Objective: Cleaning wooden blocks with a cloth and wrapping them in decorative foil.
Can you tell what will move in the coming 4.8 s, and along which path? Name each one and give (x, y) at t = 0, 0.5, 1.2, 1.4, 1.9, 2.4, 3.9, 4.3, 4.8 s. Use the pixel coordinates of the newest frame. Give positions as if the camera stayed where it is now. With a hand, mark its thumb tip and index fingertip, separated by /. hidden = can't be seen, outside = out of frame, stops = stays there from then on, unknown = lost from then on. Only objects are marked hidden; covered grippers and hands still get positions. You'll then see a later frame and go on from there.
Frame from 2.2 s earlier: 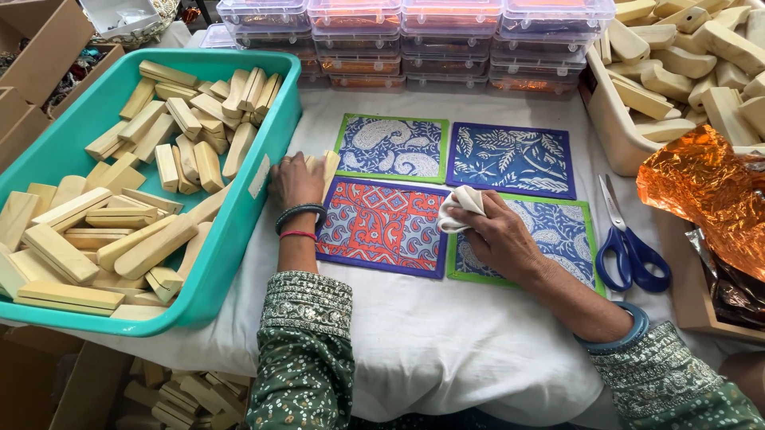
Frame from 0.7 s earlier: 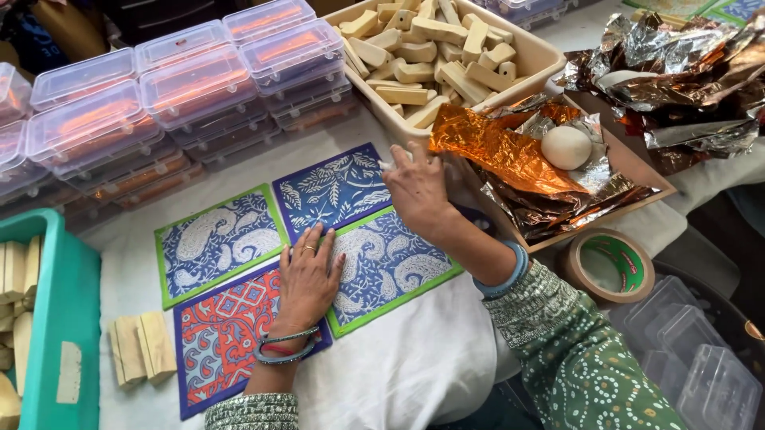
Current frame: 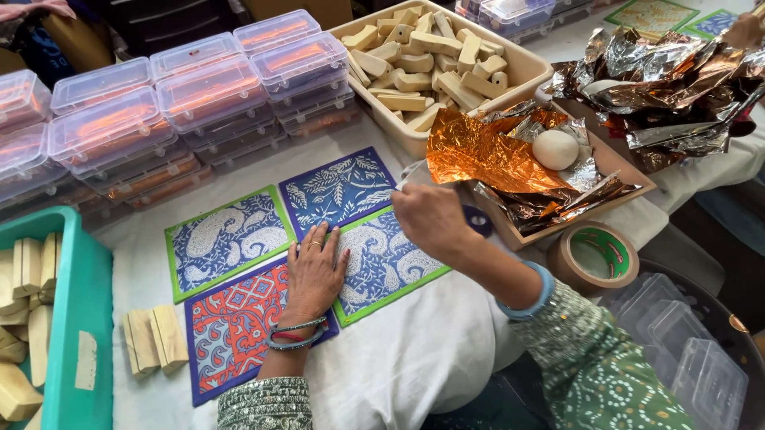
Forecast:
white cloth: (416, 174) (426, 188) stops
orange and silver foil sheet: (490, 153) (489, 152) (439, 117) (380, 157) (345, 222) (323, 258) (321, 269) (325, 251) (325, 244)
pale wooden block: (169, 337) (169, 337) (169, 337) (169, 337) (169, 337) (169, 337) (169, 337) (169, 337) (156, 349)
left hand: (347, 251)/(336, 228) (346, 252)/(336, 229) (343, 252)/(330, 227) (339, 247)/(299, 209) (301, 244)/(275, 207) (272, 263)/(255, 235) (342, 260)/(310, 232) (346, 258)/(315, 228) (348, 256)/(321, 227)
right hand: (403, 208)/(404, 206) (456, 177)/(462, 171) (459, 107)/(473, 128) (396, 136)/(403, 153) (358, 155)/(356, 158) (332, 200)/(333, 202) (316, 237)/(311, 219) (202, 324)/(174, 324) (172, 339)/(140, 347)

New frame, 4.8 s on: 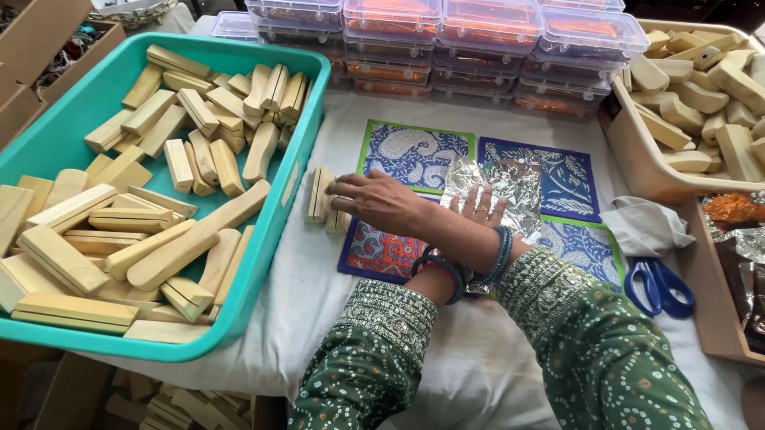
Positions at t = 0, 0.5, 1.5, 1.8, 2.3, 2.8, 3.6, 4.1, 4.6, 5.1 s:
orange and silver foil sheet: (493, 215) (489, 217) (492, 238) (496, 241) (485, 240) (485, 241) (486, 238) (481, 236) (487, 243) (488, 244)
pale wooden block: (339, 210) (349, 212) (487, 184) (487, 190) (488, 191) (492, 194) (490, 192) stops
left hand: (510, 239)/(501, 198) (507, 241)/(499, 198) (517, 242)/(497, 199) (512, 233)/(480, 225) (465, 185)/(462, 160) (456, 168)/(451, 135) (458, 162)/(468, 140) (454, 160)/(469, 152) (456, 168)/(461, 174) (481, 197)/(485, 165)
right hand: (352, 210)/(330, 201) (363, 210)/(350, 201) (491, 193)/(487, 174) (490, 195)/(489, 178) (486, 194)/(487, 184) (513, 176)/(517, 157) (495, 201)/(503, 188) (493, 201)/(503, 187) (504, 196)/(507, 179) (505, 193)/(509, 191)

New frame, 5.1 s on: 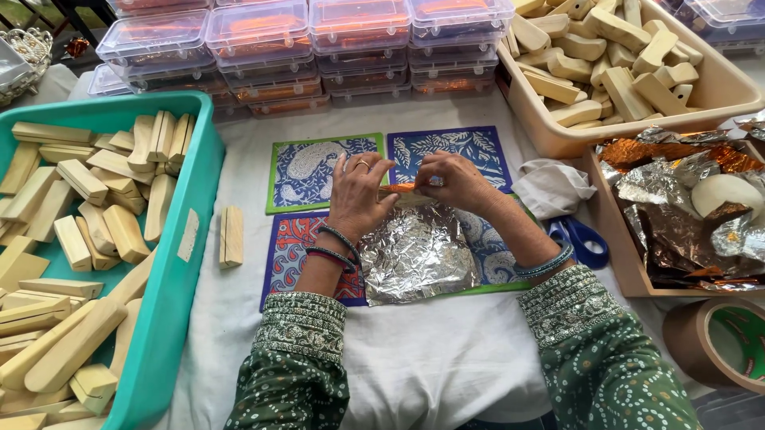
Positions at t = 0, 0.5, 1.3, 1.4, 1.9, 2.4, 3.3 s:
orange and silver foil sheet: (415, 244) (415, 245) (415, 244) (416, 244) (413, 236) (419, 226) (422, 224)
left hand: (397, 199)/(391, 168) (388, 205)/(389, 192) (398, 203)/(384, 204) (389, 188)/(373, 185) (393, 200)/(383, 184) (397, 197)/(383, 175) (390, 195)/(386, 172)
right hand: (418, 190)/(421, 188) (419, 201)/(422, 199) (418, 202)/(422, 188) (419, 201)/(423, 189) (422, 196)/(424, 179) (428, 189)/(427, 171) (430, 188)/(426, 168)

